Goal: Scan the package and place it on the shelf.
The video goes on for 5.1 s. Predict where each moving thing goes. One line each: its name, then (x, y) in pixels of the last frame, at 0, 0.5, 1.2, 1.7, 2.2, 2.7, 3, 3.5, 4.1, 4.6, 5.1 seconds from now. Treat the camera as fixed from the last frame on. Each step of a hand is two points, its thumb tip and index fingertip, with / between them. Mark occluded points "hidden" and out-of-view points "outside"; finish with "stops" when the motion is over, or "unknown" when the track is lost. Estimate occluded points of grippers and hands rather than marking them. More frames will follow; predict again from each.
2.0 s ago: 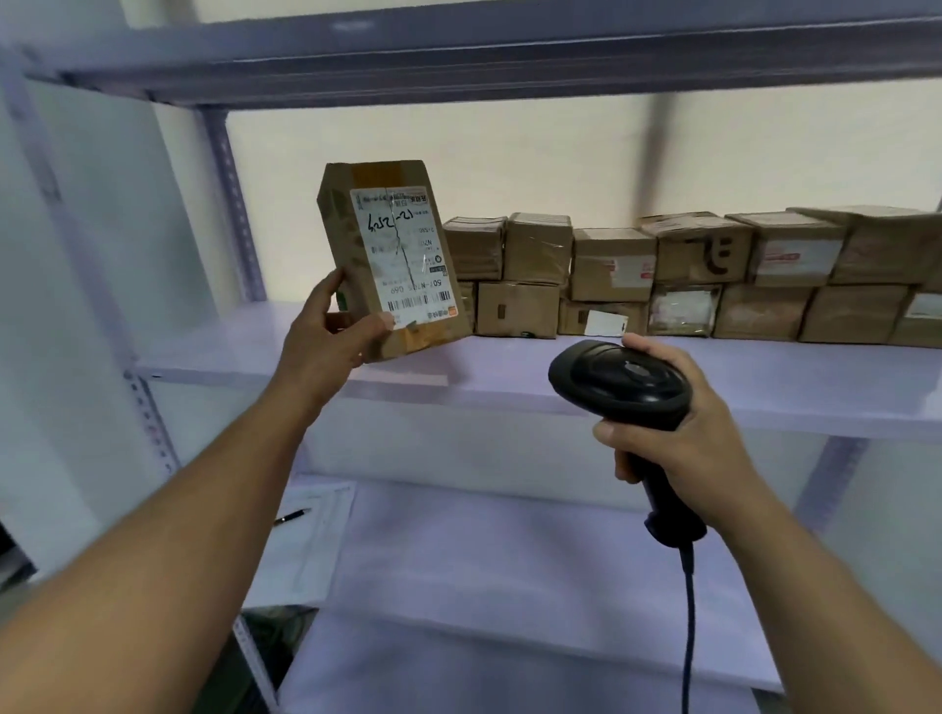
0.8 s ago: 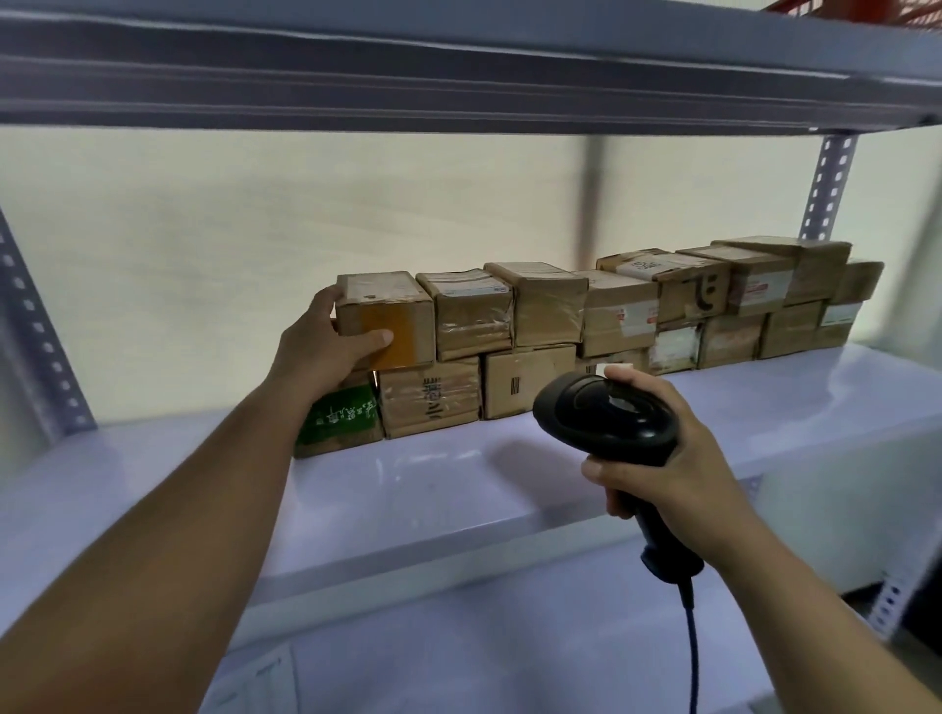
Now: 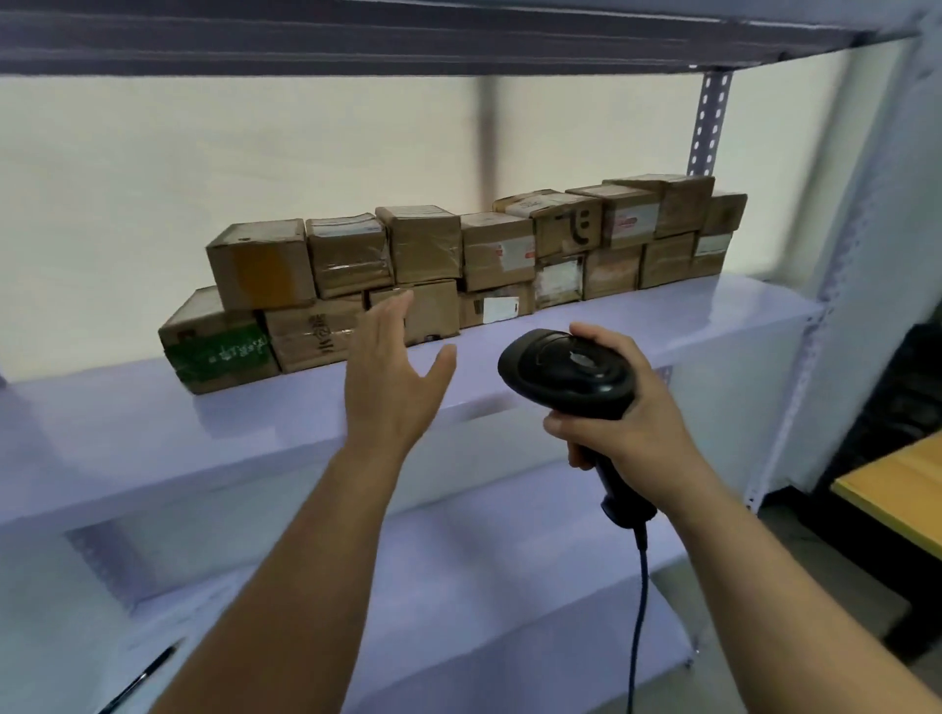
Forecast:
black barcode scanner: (584, 397) outside outside outside hidden hidden hidden hidden hidden hidden hidden
left hand: (448, 341)/(408, 291) (768, 455)/(724, 397) outside outside outside unknown
right hand: (550, 426)/(567, 332) outside outside outside unknown

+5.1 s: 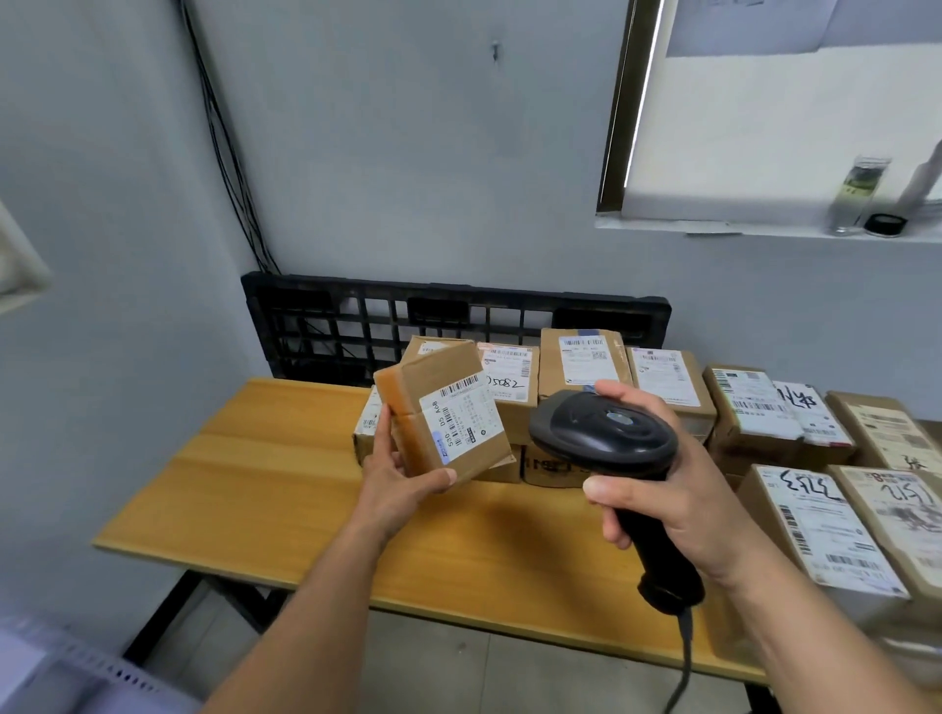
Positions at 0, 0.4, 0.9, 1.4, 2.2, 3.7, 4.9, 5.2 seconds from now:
black barcode scanner: (620, 462) (552, 500) (477, 620) outside hidden hidden hidden hidden
brown box with blue-marked white label: (445, 415) (374, 455) (196, 619) outside hidden hidden hidden hidden
left hand: (461, 480)/(390, 400) (397, 528)/(314, 452) outside/(84, 661) outside unknown
right hand: (584, 494)/(586, 388) (513, 542)/(516, 425) (448, 707)/(425, 516) outside unknown

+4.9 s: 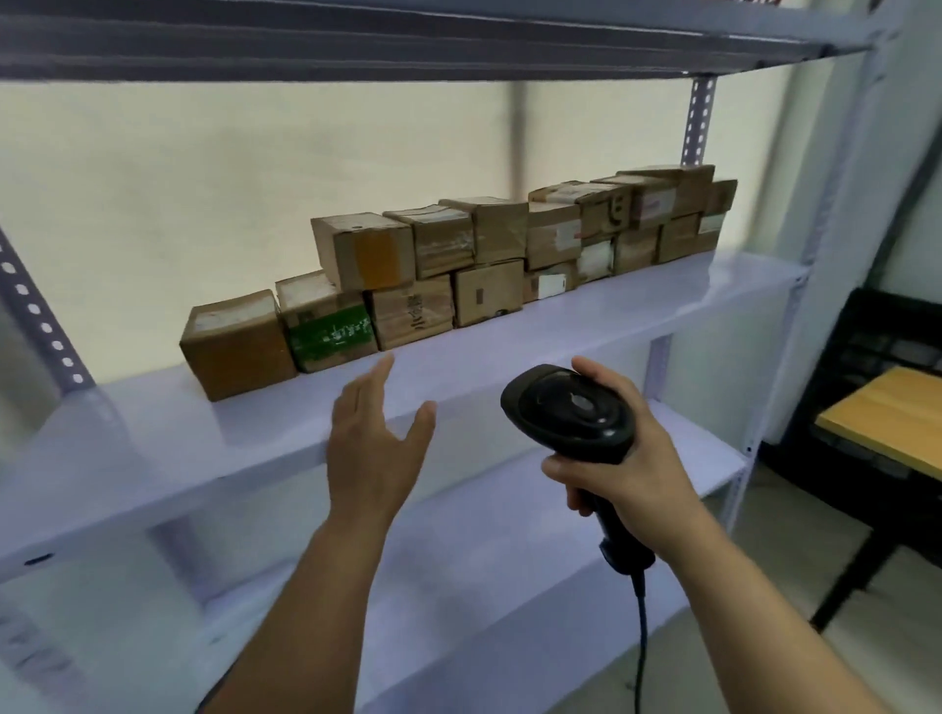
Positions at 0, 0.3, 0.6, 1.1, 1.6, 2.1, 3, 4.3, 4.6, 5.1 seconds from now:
black barcode scanner: (583, 436) (830, 514) outside outside outside outside hidden hidden hidden hidden
left hand: (429, 399)/(388, 350) (642, 473)/(592, 418) (862, 547)/(790, 478) outside outside outside outside outside outside outside
right hand: (548, 469)/(568, 365) (778, 547)/(809, 431) outside outside outside outside unknown

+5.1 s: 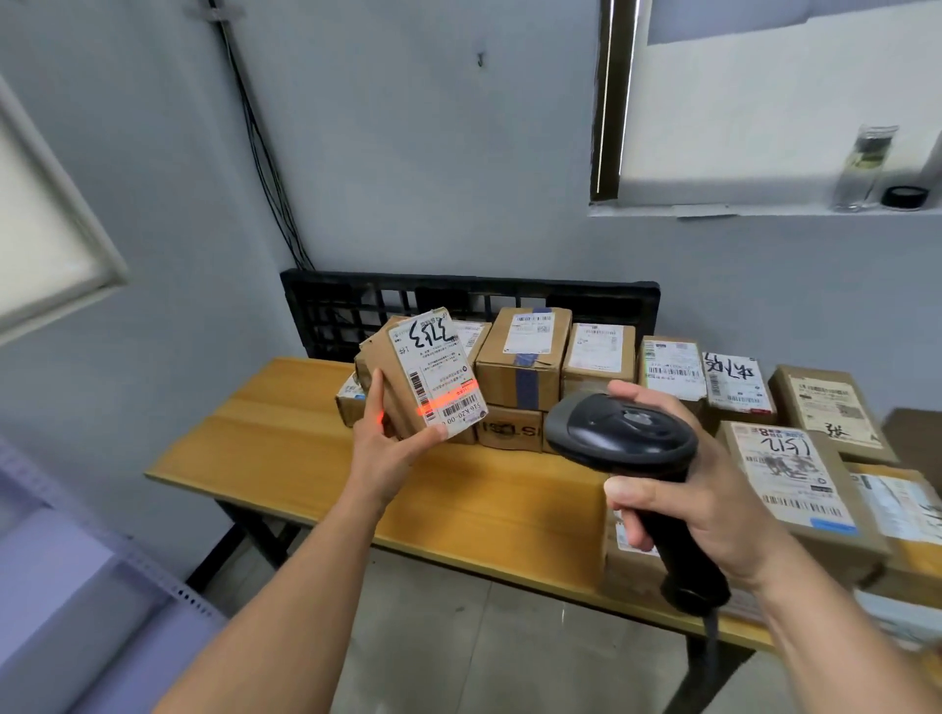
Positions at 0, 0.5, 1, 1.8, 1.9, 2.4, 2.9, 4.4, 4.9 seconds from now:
black barcode scanner: (637, 462) (634, 476) (522, 540) outside outside outside hidden hidden hidden
cardboard box marked 3763: (424, 377) (394, 402) (267, 486) outside outside hidden hidden hidden hidden
left hand: (445, 432)/(382, 368) (422, 455)/(346, 396) (312, 543)/(205, 489) outside outside unknown
right hand: (604, 497)/(601, 389) (605, 514)/(590, 407) (487, 595)/(478, 467) outside outside unknown

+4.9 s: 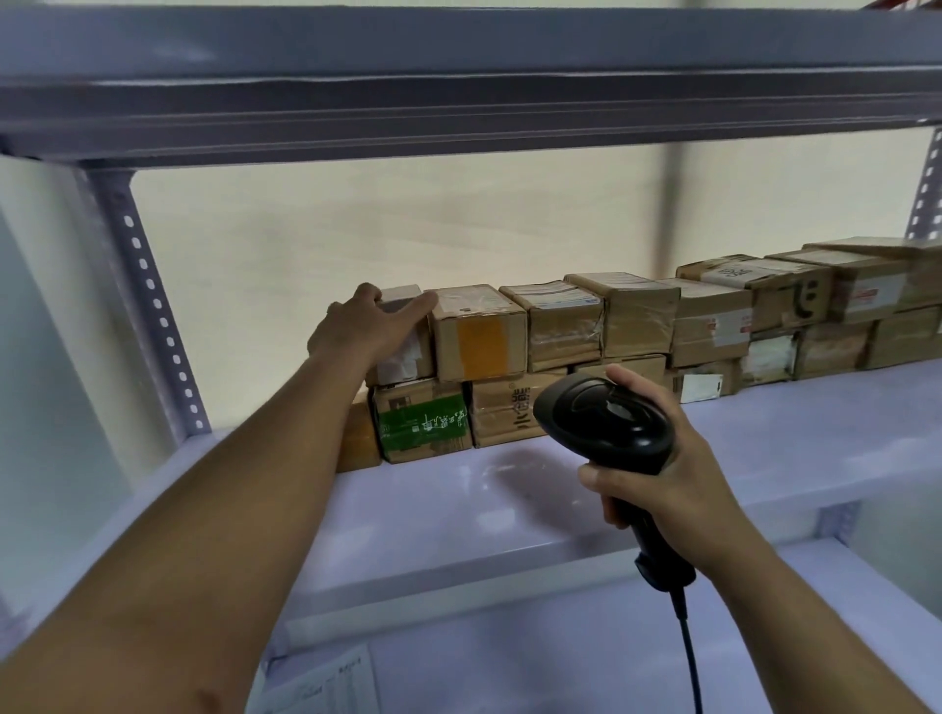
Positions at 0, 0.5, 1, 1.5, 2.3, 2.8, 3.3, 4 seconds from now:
black barcode scanner: (618, 446) (624, 447) (701, 495) outside hidden hidden hidden hidden
left hand: (430, 290)/(380, 294) (419, 310)/(377, 293) (463, 348)/(393, 301) (830, 567)/(763, 475) outside unknown
right hand: (582, 478)/(604, 371) (588, 476)/(610, 370) (660, 527)/(682, 409) outside unknown

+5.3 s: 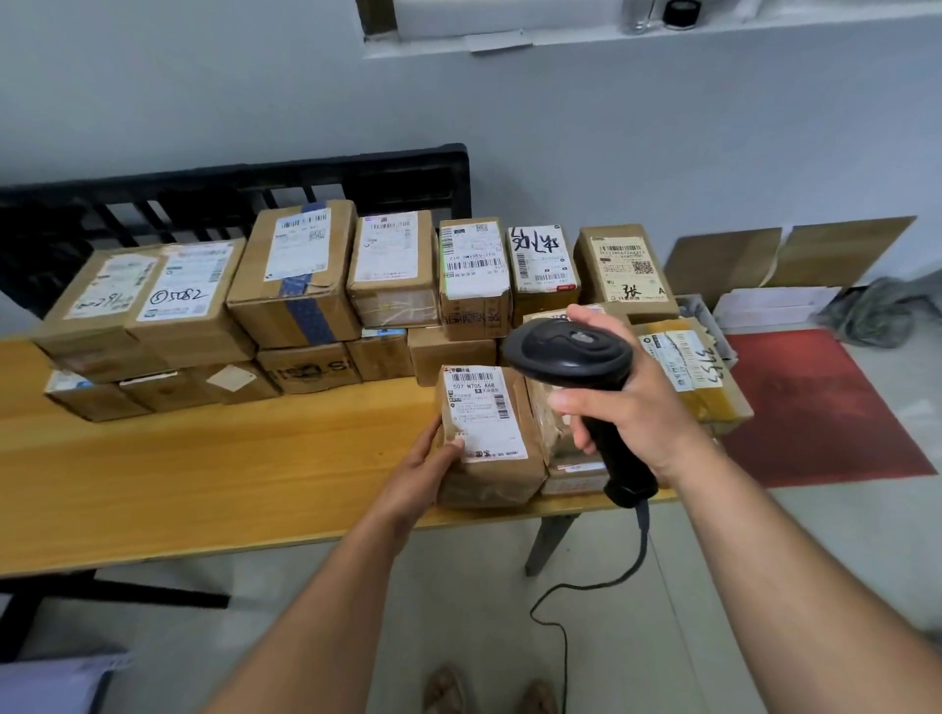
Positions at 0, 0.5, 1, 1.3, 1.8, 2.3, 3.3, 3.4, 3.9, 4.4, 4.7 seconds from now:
black barcode scanner: (581, 378) (554, 370) (457, 370) (398, 392) (345, 431) (54, 694) hidden hidden hidden hidden hidden
taped cardboard box with long white label: (490, 434) (419, 380) (321, 335) (274, 339) (175, 396) outside hidden hidden hidden hidden hidden
left hand: (465, 439)/(439, 411) (420, 443)/(361, 356) (331, 407)/(242, 307) (288, 411)/(194, 310) (211, 472)/(83, 391) outside unknown
right hand: (550, 402)/(560, 311) (514, 400)/(526, 285) (408, 421)/(414, 261) (337, 444)/(351, 277) (286, 515)/(283, 307) outside unknown

